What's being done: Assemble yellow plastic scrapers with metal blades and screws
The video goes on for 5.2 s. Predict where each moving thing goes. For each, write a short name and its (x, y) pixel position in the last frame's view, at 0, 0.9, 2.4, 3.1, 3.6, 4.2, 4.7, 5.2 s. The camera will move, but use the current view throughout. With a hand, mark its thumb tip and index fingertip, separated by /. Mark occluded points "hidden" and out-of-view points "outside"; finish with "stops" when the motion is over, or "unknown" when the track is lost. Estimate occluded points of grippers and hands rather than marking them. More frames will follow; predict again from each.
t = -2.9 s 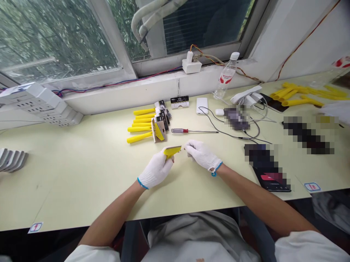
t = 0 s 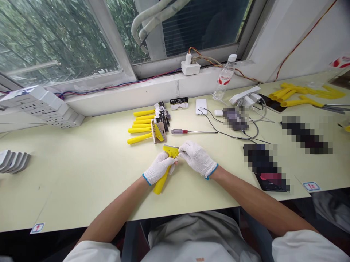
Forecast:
screwdriver with purple and red handle: (190, 132) (190, 132) (190, 132) (190, 132) (190, 132) (190, 132) (190, 132) (199, 127)
right hand: (178, 156)/(179, 149) (177, 154)/(182, 155) (179, 156)/(180, 148) (181, 151)/(183, 149) (194, 150)/(193, 160) (180, 151)/(183, 144) (187, 142)/(189, 134) (198, 133)/(196, 132)

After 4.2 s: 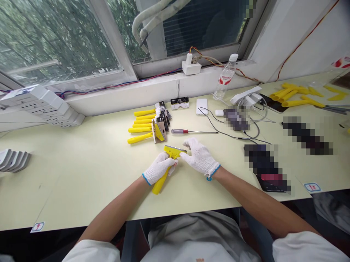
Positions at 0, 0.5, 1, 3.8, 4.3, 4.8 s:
screwdriver with purple and red handle: (190, 132) (190, 132) (199, 127) hidden hidden (221, 148)
right hand: (181, 151)/(183, 144) (187, 141)/(189, 134) (199, 133)/(197, 131) unknown

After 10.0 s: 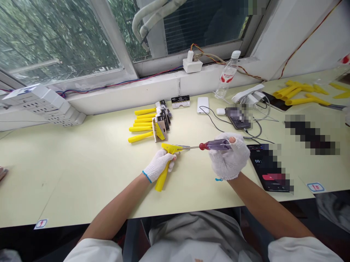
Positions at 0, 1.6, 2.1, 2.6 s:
right hand: (209, 151)/(227, 140) (211, 152)/(219, 137) (211, 151)/(229, 135) (208, 152)/(232, 141)

